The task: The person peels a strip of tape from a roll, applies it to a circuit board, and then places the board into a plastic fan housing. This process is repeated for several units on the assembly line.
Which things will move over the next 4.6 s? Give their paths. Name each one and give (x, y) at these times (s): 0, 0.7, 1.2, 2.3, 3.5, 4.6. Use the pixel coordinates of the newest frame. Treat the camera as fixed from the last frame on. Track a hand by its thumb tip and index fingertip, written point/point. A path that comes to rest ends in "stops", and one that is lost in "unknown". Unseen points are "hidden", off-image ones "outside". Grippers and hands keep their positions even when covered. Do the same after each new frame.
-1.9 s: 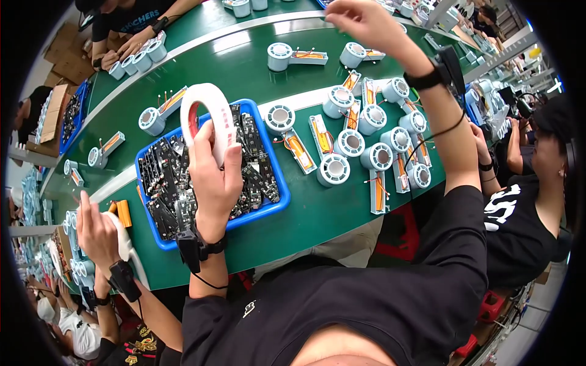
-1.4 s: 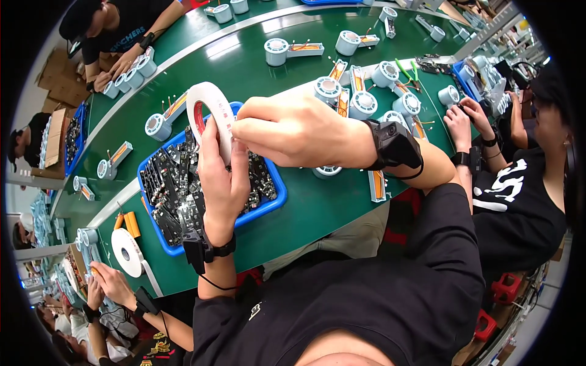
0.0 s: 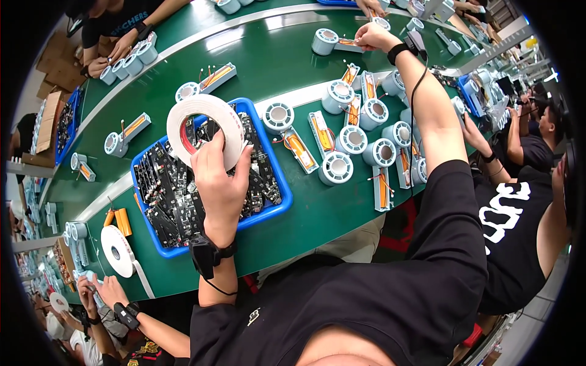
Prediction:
white tape roll with red core: (205, 134) (209, 138) (204, 137) (201, 137) (210, 133) (182, 137)
left hand: (249, 149)/(223, 131) (248, 150)/(219, 131) (242, 151)/(210, 122) (240, 147)/(213, 130) (246, 150)/(224, 128) (233, 149)/(192, 125)
right hand: (353, 41)/(356, 42) (375, 17)/(384, 14) (245, 154)/(224, 135) (291, 44)/(296, 42) (317, 34)/(327, 26) (247, 121)/(234, 115)

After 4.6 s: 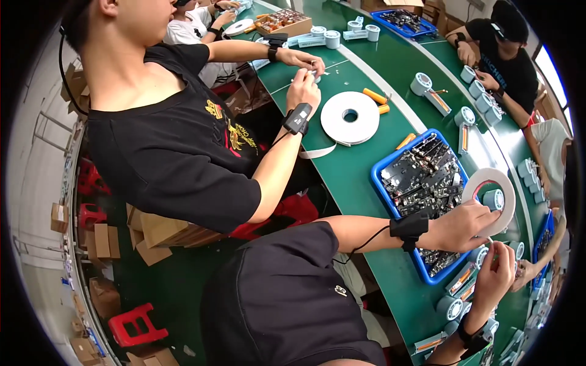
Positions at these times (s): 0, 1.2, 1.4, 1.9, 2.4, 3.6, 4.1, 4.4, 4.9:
white tape roll with red core: (488, 201) (466, 165) (468, 170) (470, 174) (417, 113) (487, 193) (481, 191) (475, 186) (473, 189)
left hand: (482, 240)/(497, 212) (463, 199)/(477, 175) (467, 207)/(477, 182) (465, 209)/(479, 184) (424, 142)/(425, 116) (487, 229)/(485, 209) (478, 230)/(480, 211) (475, 223)/(474, 205) (473, 224)/(473, 207)
right hand: (495, 246)/(499, 237) (508, 238)/(508, 243) (507, 248)/(511, 258) (509, 251)/(518, 253) (511, 260)/(510, 272) (496, 234)/(500, 231) (516, 227)/(515, 226) (511, 236)/(510, 235) (506, 242)/(506, 239)

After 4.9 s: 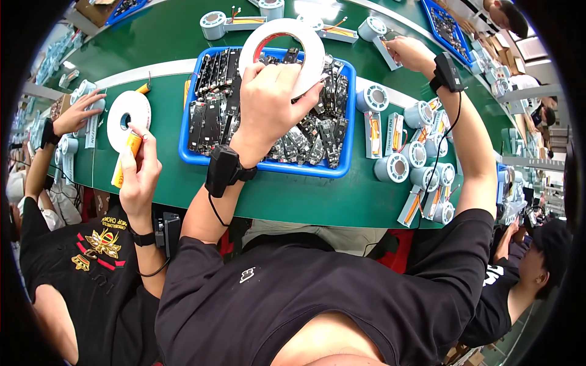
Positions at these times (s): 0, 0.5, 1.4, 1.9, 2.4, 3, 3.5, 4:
white tape roll with red core: (282, 59) (289, 63) (306, 68) (300, 63) (294, 63) (297, 62) (297, 66) (300, 68)
left hand: (320, 87)/(303, 73) (323, 91)/(304, 80) (329, 95)/(323, 67) (327, 101)/(320, 70) (321, 99)/(311, 68) (320, 96)/(308, 69) (319, 95)/(311, 71) (321, 99)/(313, 69)
right hand: (395, 55)/(392, 53) (395, 38)/(382, 25) (339, 90)/(336, 81) (405, 49)/(403, 49) (399, 54)/(402, 55) (410, 58)/(421, 55) (420, 66)/(428, 72) (436, 73)/(438, 77)

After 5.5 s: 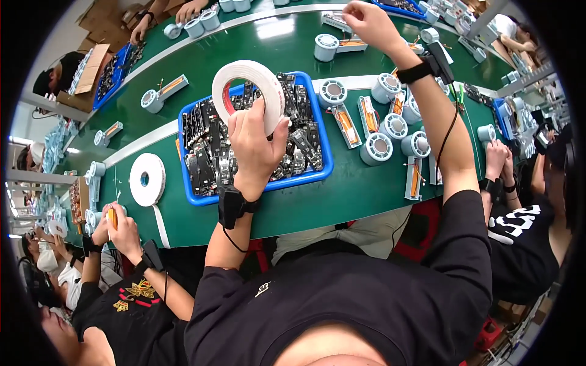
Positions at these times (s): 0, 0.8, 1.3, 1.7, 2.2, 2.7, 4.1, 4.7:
white tape roll with red core: (248, 97) (251, 98) (252, 100) (256, 103) (264, 100) (353, 154) (301, 110) (240, 93)
left hand: (286, 117)/(263, 95) (284, 116)/(263, 94) (282, 116)/(264, 96) (283, 118)/(267, 98) (295, 122)/(276, 98) (353, 201)/(352, 140) (331, 147)/(319, 124) (278, 114)/(261, 100)
right hand: (342, 12)/(343, 11) (374, 36)/(377, 35) (381, 43)/(384, 40) (387, 41)/(400, 35) (408, 28)/(412, 36) (343, 221)/(382, 197) (355, 138)/(368, 133) (313, 33)/(317, 34)

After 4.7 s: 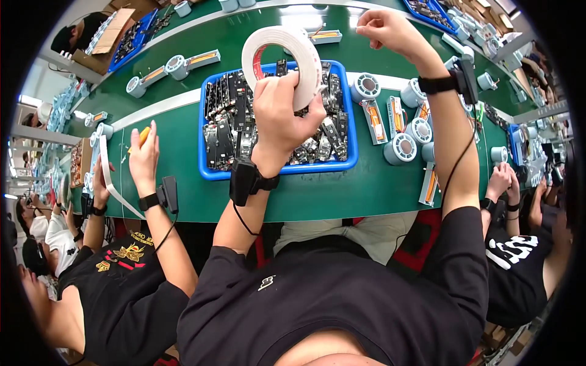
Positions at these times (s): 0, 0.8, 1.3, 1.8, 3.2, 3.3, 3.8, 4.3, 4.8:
white tape roll with red core: (282, 68) (284, 76) (288, 81) (288, 74) (285, 66) (278, 64) (266, 68) stops
left hand: (317, 96)/(303, 78) (316, 95)/(303, 85) (317, 97)/(305, 91) (317, 91)/(307, 76) (323, 89)/(304, 67) (321, 87)/(302, 65) (307, 84)/(285, 65) stops
right hand: (359, 26)/(361, 28) (348, 37)/(354, 36) (362, 38)/(376, 35) (354, 38)/(349, 35) (327, 72)/(327, 71) (334, 44)/(334, 45) (318, 35)/(322, 34) (321, 38)/(325, 40) (336, 36)/(338, 36)

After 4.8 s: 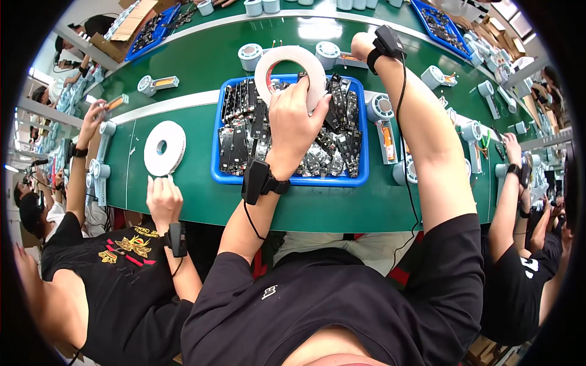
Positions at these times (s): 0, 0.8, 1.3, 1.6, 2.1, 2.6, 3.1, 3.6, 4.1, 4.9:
white tape roll with red core: (290, 81) (292, 81) (293, 81) (292, 81) (293, 81) (305, 89) (310, 81) (303, 82) (310, 88) (319, 90)
left hand: (328, 98)/(309, 80) (328, 97)/(314, 80) (328, 98)/(314, 81) (328, 98)/(313, 82) (324, 97)/(309, 83) (333, 102)/(319, 87) (332, 99)/(323, 75) (322, 95)/(313, 80) (341, 110)/(326, 82) (346, 121)/(337, 93)
right hand: (358, 51)/(360, 52) (386, 61)/(390, 61) (394, 44)/(396, 47) (406, 55)/(408, 55) (411, 66)/(414, 66) (405, 51)/(403, 47) (336, 106)/(327, 86) (336, 98)/(335, 90) (350, 98)/(349, 92) (416, 62)/(421, 65)

